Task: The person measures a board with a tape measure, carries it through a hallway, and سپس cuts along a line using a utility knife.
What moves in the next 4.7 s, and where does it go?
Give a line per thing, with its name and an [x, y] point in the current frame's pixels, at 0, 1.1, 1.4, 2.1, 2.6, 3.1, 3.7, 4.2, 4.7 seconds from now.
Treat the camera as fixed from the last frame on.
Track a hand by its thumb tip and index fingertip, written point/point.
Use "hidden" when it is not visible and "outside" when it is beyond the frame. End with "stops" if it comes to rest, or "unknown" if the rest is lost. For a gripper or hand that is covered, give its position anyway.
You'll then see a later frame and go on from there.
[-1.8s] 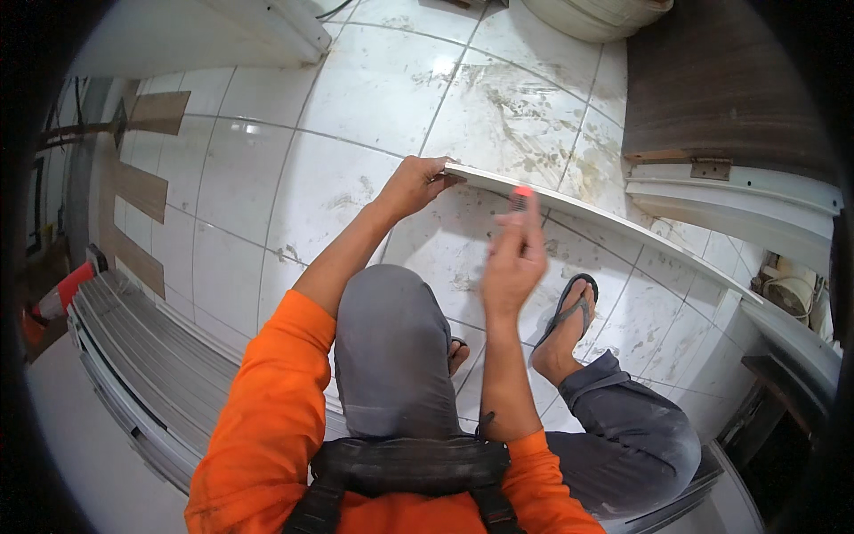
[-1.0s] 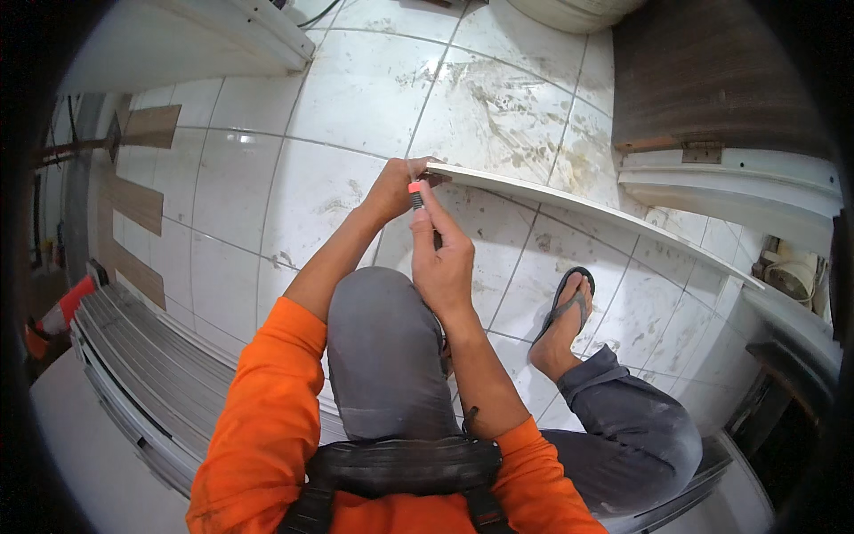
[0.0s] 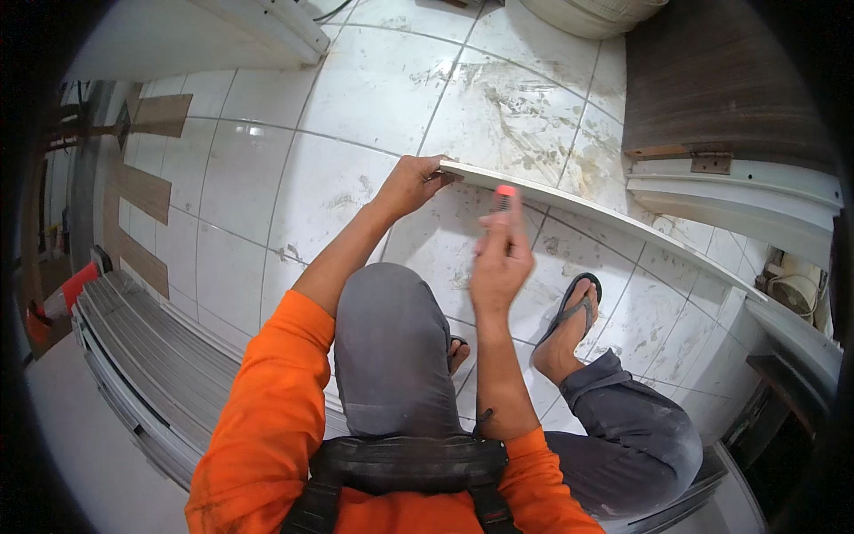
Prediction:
red and black utility knife: [504, 210] [518, 218] [460, 198] [460, 202] [452, 209] [448, 205] [493, 214] [621, 254] [714, 286]
right hand: [486, 220]/[498, 194] [502, 222]/[515, 199] [451, 207]/[463, 177] [451, 212]/[460, 184] [446, 216]/[459, 187] [450, 214]/[460, 185] [492, 224]/[497, 199] [617, 257]/[625, 239] [713, 287]/[718, 281]

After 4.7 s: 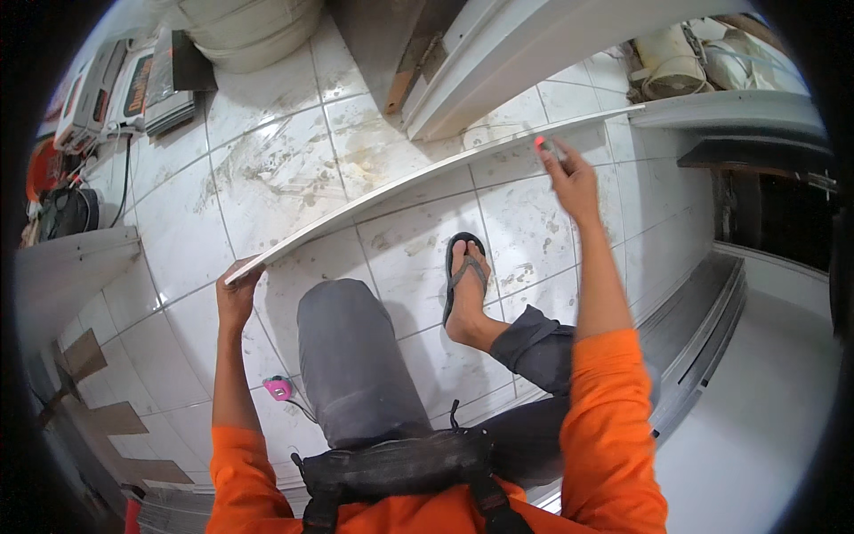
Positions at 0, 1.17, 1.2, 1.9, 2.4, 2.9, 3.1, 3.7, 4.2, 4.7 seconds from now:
long drywall board: [395, 188] [450, 175] [451, 173] [452, 182] [451, 186] [447, 190] [447, 193] [443, 192] [445, 196] [446, 199]
red and black utility knife: [550, 152] [603, 165] [603, 165] [603, 165] [614, 174] [611, 176] [612, 177] [609, 181] stops
left hand: [260, 269]/[262, 260] [251, 287]/[250, 273] [250, 287]/[249, 274] [253, 304]/[249, 287] [249, 309]/[245, 293] [248, 310]/[245, 297] stops
right hand: [547, 156]/[553, 143] [594, 154]/[592, 161] [591, 152]/[590, 160] [604, 152]/[600, 162] [610, 161]/[608, 175] [608, 162]/[609, 180] [607, 163]/[610, 182] [606, 167]/[609, 185] stops

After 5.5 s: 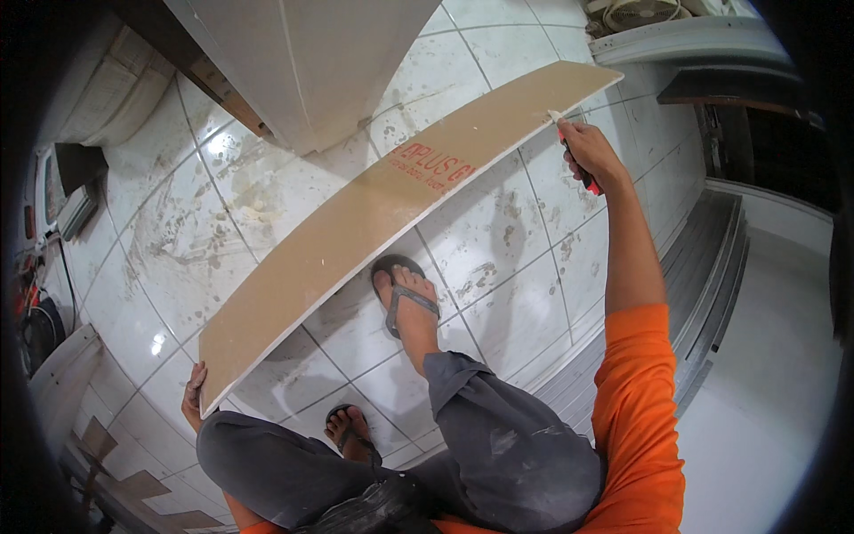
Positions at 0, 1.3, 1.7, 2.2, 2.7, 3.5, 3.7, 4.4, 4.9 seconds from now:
red and black utility knife: [572, 154] [564, 164] [564, 168] [543, 183] [562, 176] [537, 182] [562, 142] [541, 128] [482, 187]
right hand: [563, 120]/[565, 142] [550, 132]/[556, 155] [548, 134]/[556, 159] [530, 144]/[538, 172] [545, 140]/[552, 166] [526, 137]/[526, 167] [537, 131]/[543, 141] [525, 134]/[534, 138] [461, 188]/[471, 178]

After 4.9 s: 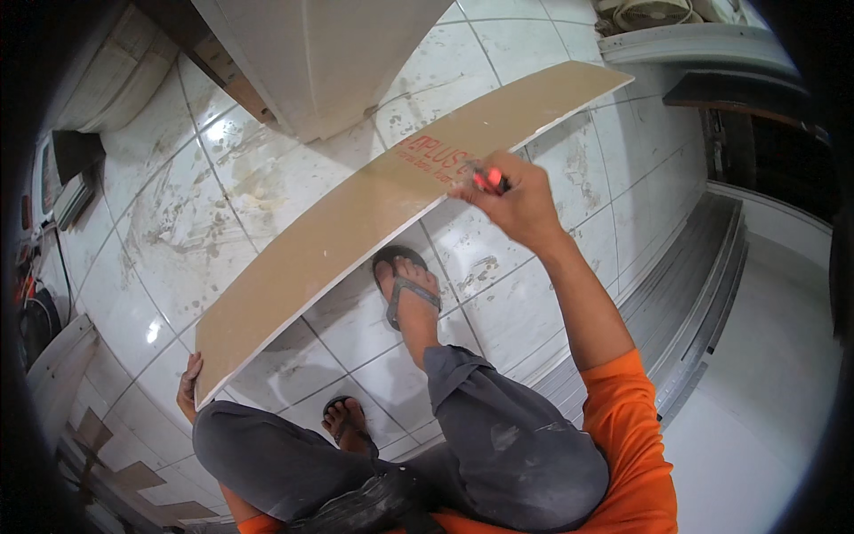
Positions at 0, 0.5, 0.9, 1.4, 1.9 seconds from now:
red and black utility knife: [492, 180] [560, 127] [555, 172] [561, 181] [559, 191]
right hand: [471, 181]/[482, 171] [538, 131]/[544, 126] [546, 141]/[542, 152] [549, 152]/[546, 169] [547, 160]/[547, 179]

